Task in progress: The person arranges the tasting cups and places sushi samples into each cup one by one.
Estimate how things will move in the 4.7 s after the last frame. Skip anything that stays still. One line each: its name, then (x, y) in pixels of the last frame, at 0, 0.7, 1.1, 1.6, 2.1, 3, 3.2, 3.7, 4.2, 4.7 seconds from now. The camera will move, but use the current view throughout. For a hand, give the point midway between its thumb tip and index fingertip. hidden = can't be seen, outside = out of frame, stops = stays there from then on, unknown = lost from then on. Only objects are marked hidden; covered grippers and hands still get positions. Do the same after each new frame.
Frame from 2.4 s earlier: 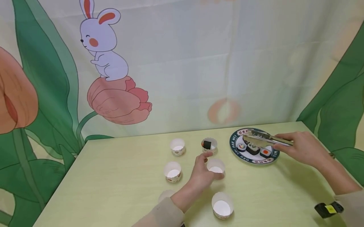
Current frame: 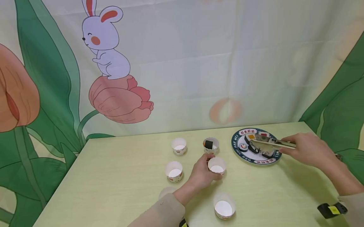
metal tongs: (274, 144) (276, 141) (272, 141) (267, 144) (263, 146) (252, 152) (250, 153) (246, 155) (244, 157) (244, 157)
sushi piece with green center: (254, 149) (252, 144) (248, 145) (243, 148) (237, 151) (225, 159) (223, 160) (219, 163) (219, 165) (218, 166)
right hand: (264, 142) (265, 139) (262, 140) (257, 143) (252, 145) (241, 150) (240, 150) (236, 152) (234, 154) (234, 154)

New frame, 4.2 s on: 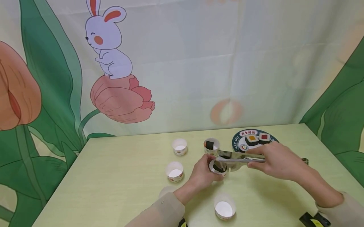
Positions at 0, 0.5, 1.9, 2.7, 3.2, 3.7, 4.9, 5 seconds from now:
metal tongs: (245, 158) (244, 158) (261, 150) (268, 144) (271, 140) (270, 139) (265, 137) (265, 137)
left hand: (211, 162) (211, 162) (211, 160) (212, 163) (216, 174) (216, 188) (217, 196) (217, 195)
right hand: (235, 155) (235, 155) (249, 148) (257, 143) (261, 140) (261, 139) (257, 138) (256, 138)

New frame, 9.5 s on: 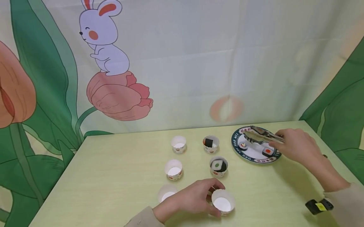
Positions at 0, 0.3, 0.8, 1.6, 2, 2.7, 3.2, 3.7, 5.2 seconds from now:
metal tongs: (268, 137) (269, 138) (268, 144) (267, 156) (264, 163) (259, 177) (255, 182) (253, 183) (257, 177)
sushi piece with yellow center: (251, 137) (250, 137) (247, 142) (241, 157) (238, 166) (233, 182) (229, 188) (227, 192) (225, 200)
right hand: (258, 138) (259, 139) (258, 144) (256, 155) (254, 162) (248, 172) (245, 177) (243, 179) (248, 172)

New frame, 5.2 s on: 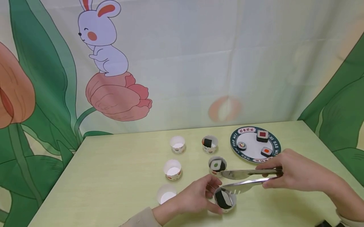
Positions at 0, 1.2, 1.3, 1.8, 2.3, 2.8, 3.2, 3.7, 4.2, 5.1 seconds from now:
metal tongs: (255, 177) (264, 161) (264, 160) (266, 157) (266, 155) (266, 155) (266, 155) (268, 153) (271, 148) (275, 143)
left hand: (213, 188) (189, 157) (185, 154) (170, 144) (163, 141) (165, 140) (167, 141) (170, 140) (173, 140) (175, 140)
right hand: (246, 172) (253, 159) (253, 159) (255, 156) (255, 154) (256, 154) (255, 154) (257, 153) (261, 146) (265, 142)

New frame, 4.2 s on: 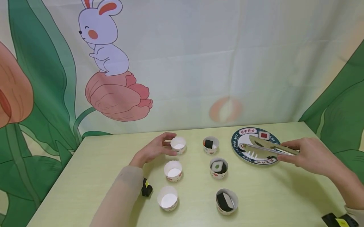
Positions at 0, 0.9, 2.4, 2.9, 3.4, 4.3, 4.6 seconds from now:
metal tongs: (273, 149) (277, 144) (280, 138) (280, 138) (279, 138) (276, 136) (272, 135)
sushi piece with dark red center: (264, 136) (264, 136) (265, 137) (265, 137) (264, 137) (261, 135) (255, 134)
right hand: (263, 148) (267, 143) (271, 139) (269, 139) (269, 139) (266, 137) (262, 137)

